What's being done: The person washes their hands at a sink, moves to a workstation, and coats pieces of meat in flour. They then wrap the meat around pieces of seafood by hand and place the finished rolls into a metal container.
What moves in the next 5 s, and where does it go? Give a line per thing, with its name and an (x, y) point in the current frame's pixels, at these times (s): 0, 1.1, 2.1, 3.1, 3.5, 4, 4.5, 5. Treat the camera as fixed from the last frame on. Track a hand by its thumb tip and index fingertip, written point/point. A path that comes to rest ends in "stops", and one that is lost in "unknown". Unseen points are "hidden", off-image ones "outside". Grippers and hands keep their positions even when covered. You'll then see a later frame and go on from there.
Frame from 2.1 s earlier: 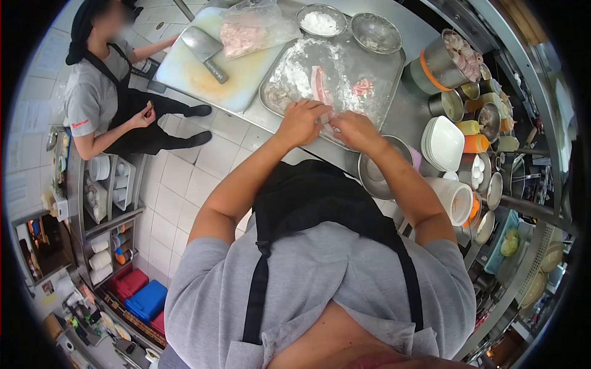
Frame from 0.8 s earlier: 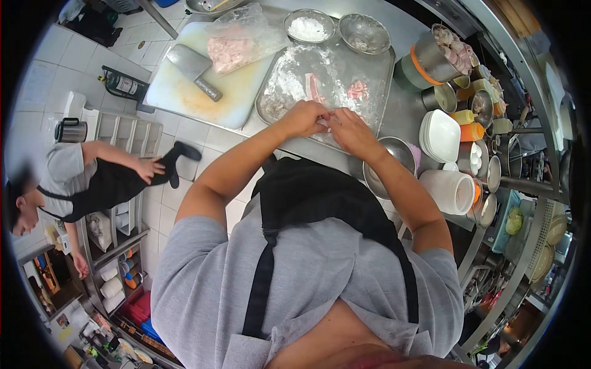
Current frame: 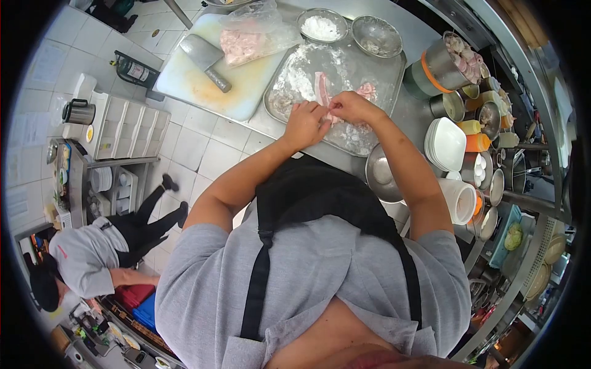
strip of raw bacon: (324, 96) (322, 90) (323, 90) (322, 85) (323, 87) (324, 86) (319, 80) (323, 71)
left hand: (328, 124)/(328, 114) (324, 120)/(328, 99) (326, 122)/(331, 109) (325, 112)/(330, 99) (324, 104)/(322, 92) (321, 98)/(323, 85) (320, 88)/(319, 74) (320, 75)/(319, 62)
right hand: (334, 114)/(331, 110) (334, 113)/(331, 104) (332, 116)/(332, 104) (332, 106)/(330, 99) (332, 104)/(327, 94) (329, 93)/(325, 81) (325, 83)/(323, 78) (337, 78)/(336, 68)

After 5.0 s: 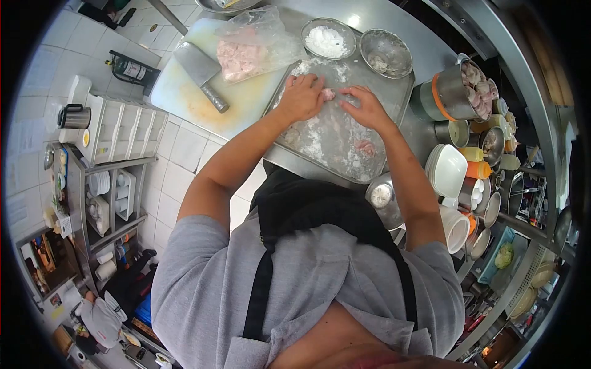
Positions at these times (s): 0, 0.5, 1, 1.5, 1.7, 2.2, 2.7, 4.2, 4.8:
strip of raw bacon: (327, 94) (337, 104) (357, 126) (334, 150) (337, 146) (341, 158) (336, 156) (340, 137) (333, 131)
left hand: (323, 98)/(323, 83) (340, 103)/(340, 102) (343, 117)/(355, 109) (330, 114)/(355, 134) (336, 115)/(355, 131) (342, 122)/(352, 149) (332, 115)/(346, 146) (342, 109)/(353, 126) (332, 101)/(345, 121)
right hand: (341, 104)/(341, 91) (364, 126)/(365, 113) (348, 136)/(355, 123) (334, 161)/(338, 150) (338, 159)/(341, 151) (345, 143)/(351, 134) (347, 142)/(354, 130) (454, 224)/(454, 218) (455, 228)/(454, 224)

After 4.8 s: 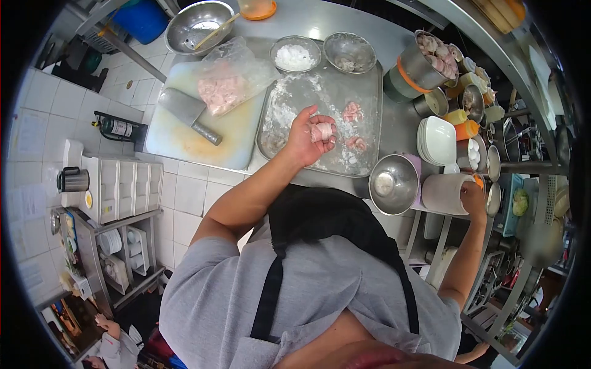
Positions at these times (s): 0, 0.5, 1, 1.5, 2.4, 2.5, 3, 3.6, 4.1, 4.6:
strip of raw bacon: (321, 132) (328, 134) (321, 129) (318, 132) (329, 142) (329, 143) (327, 147) (336, 152) (447, 43) (445, 48)
wooden toothpick: hidden hidden hidden (475, 181) (342, 142) (341, 143) hidden hidden hidden hidden
left hand: (313, 105)/(330, 121) (321, 103)/(341, 129) (305, 101)/(332, 114) (310, 104)/(326, 123) (330, 112)/(340, 137) (329, 112)/(340, 136) (327, 115)/(340, 140) (320, 113)/(348, 127) (296, 115)/(319, 119) (272, 123)/(294, 124)
right hand: (463, 191)/(461, 188) (462, 189)/(459, 184) (462, 190)/(459, 183) (470, 194)/(470, 196) (348, 147)/(349, 138) (348, 149)/(350, 139) (338, 151)/(338, 144) (337, 164)/(333, 143) (443, 32)/(446, 31) (448, 68)/(450, 62)

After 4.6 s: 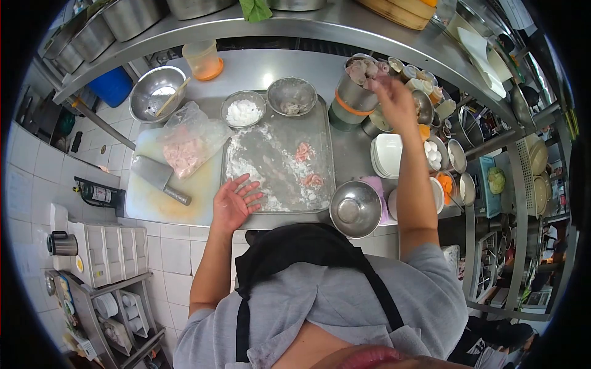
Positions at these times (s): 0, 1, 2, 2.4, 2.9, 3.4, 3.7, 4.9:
left hand: (228, 179)/(248, 176) (150, 137)/(155, 134) (181, 131)/(182, 127) (179, 131)/(180, 129) (173, 132)/(174, 128) (177, 126)/(183, 123) (185, 132)/(190, 127) (189, 138)/(193, 135)
right hand: (373, 86)/(376, 79) (286, 202)/(288, 184) (284, 208)/(284, 187) stops

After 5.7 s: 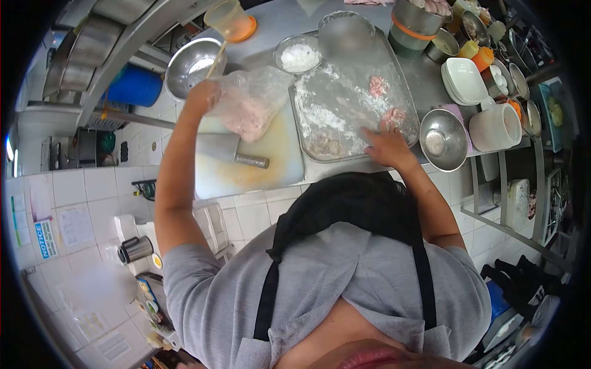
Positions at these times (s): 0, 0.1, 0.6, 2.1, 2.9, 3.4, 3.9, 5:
strip of raw bacon: (216, 95) (200, 97) (218, 94) (353, 110) (355, 111) (348, 107) stops
piece of raw shrimp: hidden hidden hidden hidden hidden hidden (332, 144) (375, 135)
left hand: (218, 96)/(215, 95) (197, 93)/(196, 94) (210, 88)/(209, 83) (324, 83)/(324, 78) (327, 99)/(326, 82) (333, 123)/(327, 107) (316, 168)/(313, 158) (372, 138)/(371, 131)
right hand: (369, 151)/(365, 128) (369, 151)/(364, 129) (376, 143)/(373, 124) (373, 134)/(384, 127) (379, 161)/(376, 142) (388, 159)/(386, 147) (335, 153)/(337, 141) (385, 142)/(384, 140)

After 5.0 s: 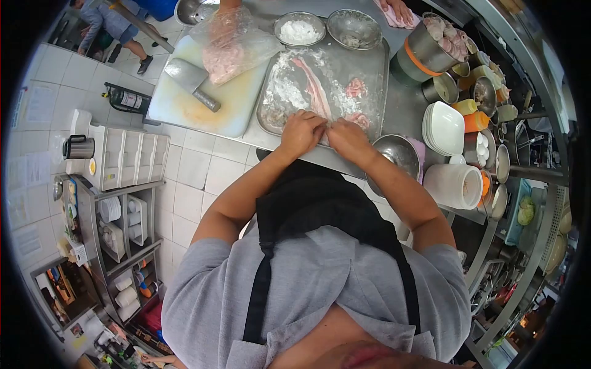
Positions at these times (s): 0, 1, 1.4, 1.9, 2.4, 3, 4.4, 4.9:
strip of raw bacon: (317, 90) (316, 89) (315, 89) (315, 90) (316, 88) (313, 83) (312, 80) (310, 77)
left hand: (322, 129)/(325, 122) (319, 129)/(321, 123) (324, 132)/(327, 124) (321, 126)/(322, 120) (322, 129)/(325, 120) (322, 126)/(325, 113) (320, 111)/(320, 102) (321, 112)/(324, 97)
right hand: (334, 138)/(334, 137) (327, 117)/(330, 117) (331, 118)/(332, 115) (332, 130)/(328, 120) (334, 127)/(333, 118) (330, 116)/(328, 111) (331, 115)/(324, 103) (326, 103)/(322, 98)

